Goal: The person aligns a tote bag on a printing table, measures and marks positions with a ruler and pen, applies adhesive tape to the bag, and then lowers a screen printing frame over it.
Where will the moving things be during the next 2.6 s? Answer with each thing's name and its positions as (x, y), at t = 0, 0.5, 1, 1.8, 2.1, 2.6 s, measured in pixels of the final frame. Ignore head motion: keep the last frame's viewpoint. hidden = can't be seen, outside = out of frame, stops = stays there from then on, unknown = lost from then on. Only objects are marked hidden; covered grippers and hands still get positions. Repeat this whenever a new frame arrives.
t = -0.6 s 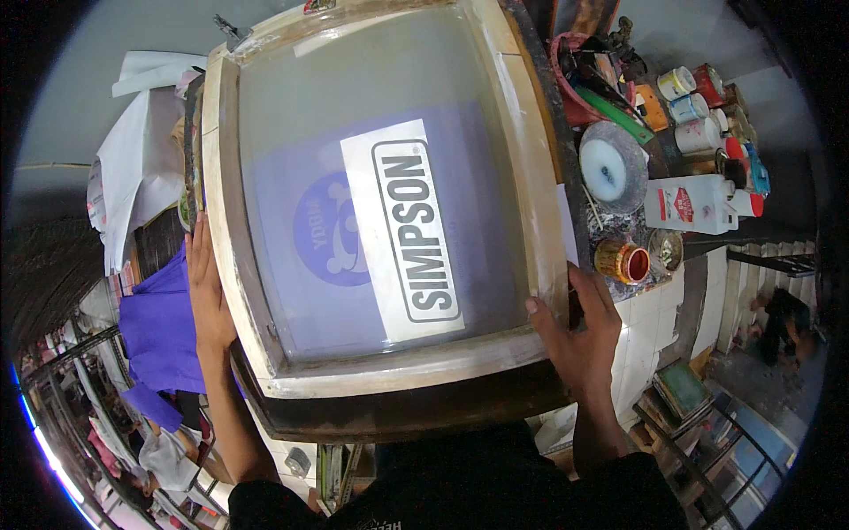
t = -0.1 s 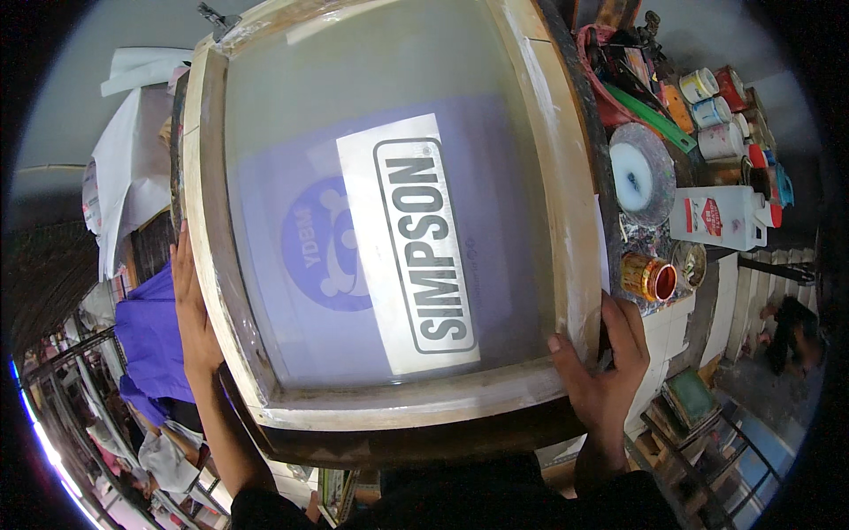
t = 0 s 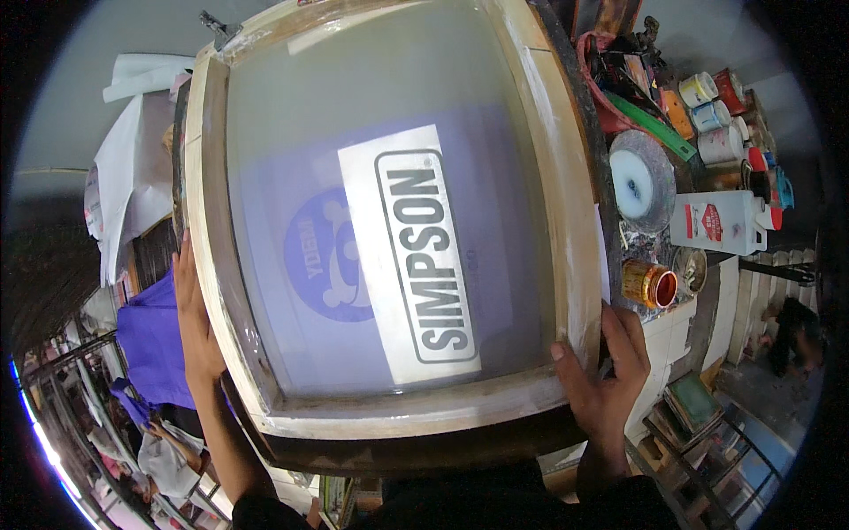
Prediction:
wooden screen printing frame with SIMPSON stencil: (390, 207) (388, 195) (386, 189) stops

